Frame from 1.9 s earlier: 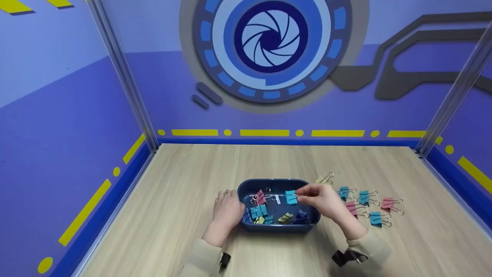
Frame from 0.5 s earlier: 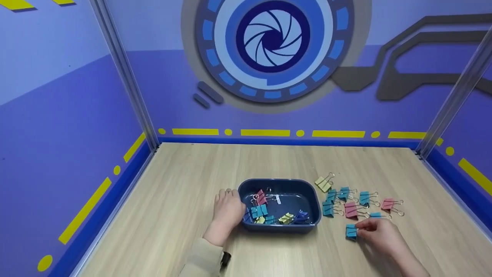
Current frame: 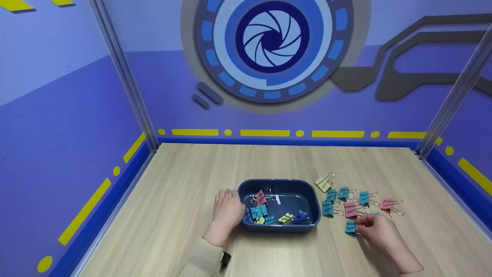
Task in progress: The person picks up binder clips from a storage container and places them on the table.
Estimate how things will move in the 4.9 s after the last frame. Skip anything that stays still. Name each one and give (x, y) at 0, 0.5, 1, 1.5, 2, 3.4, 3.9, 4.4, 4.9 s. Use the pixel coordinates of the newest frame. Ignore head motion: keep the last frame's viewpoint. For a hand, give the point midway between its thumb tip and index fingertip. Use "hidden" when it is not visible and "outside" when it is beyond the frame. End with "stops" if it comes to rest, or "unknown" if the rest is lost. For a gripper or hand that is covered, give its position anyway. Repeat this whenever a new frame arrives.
teal binder clip: (351, 227) (349, 222) (349, 218) stops
right hand: (358, 228) (357, 223) (357, 219) (356, 218) (357, 211) (278, 190) (270, 194) (269, 197) (273, 196)

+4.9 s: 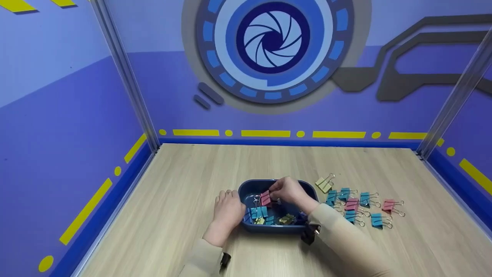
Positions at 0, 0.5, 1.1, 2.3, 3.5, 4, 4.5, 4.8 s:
pink binder clip: (265, 199) (269, 193) (283, 187) (341, 213) (373, 229) (370, 220) stops
right hand: (274, 197) (278, 192) (293, 184) (352, 212) (383, 227) (380, 218) stops

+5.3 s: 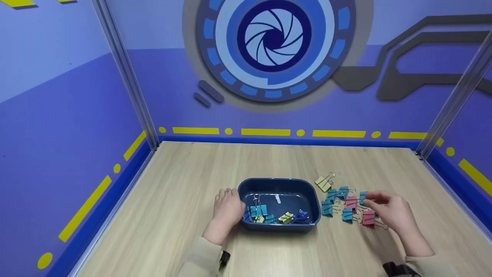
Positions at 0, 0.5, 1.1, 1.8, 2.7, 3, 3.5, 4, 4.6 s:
large teal binder clip: (258, 211) (258, 211) (258, 211) (259, 208) (258, 204) (259, 203) (261, 200) (265, 195) (277, 191)
right hand: (366, 201) (313, 194) (272, 201) (265, 201) (265, 205) (266, 202) (269, 199) (273, 195) (287, 191)

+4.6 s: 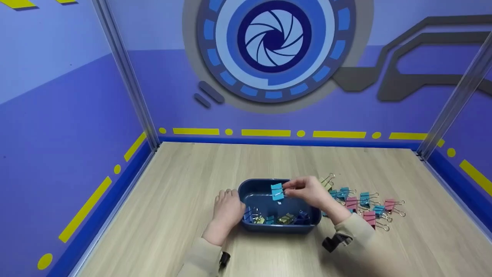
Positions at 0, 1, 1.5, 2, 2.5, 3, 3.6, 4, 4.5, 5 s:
large teal binder clip: (278, 192) (331, 224) (330, 228) (328, 221) stops
right hand: (287, 192) (339, 223) (338, 228) (336, 222) (336, 219) (335, 217) (327, 200) (295, 200) (266, 203) (256, 209)

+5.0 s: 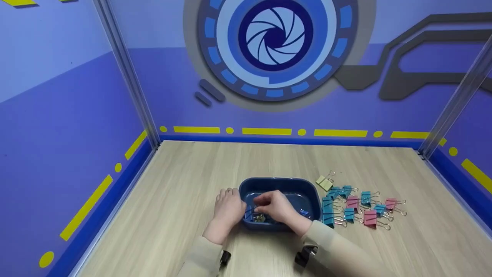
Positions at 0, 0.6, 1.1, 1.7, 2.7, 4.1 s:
blue binder clip: (248, 216) (248, 216) (250, 211) (255, 201) (276, 191) (349, 223)
right hand: (257, 208) (254, 213) (256, 210) (262, 201) (285, 192) (357, 223)

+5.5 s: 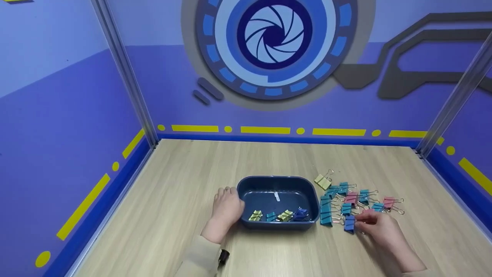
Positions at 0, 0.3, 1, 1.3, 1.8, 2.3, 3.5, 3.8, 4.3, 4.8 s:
small yellow binder clip: (256, 216) (256, 216) (256, 216) (256, 216) (256, 216) (255, 216) (252, 211) (253, 208) (257, 204) (261, 200)
right hand: (358, 224) (357, 224) (349, 207) (321, 204) (280, 206) (261, 214) (260, 212) (261, 209) (265, 205) (269, 202)

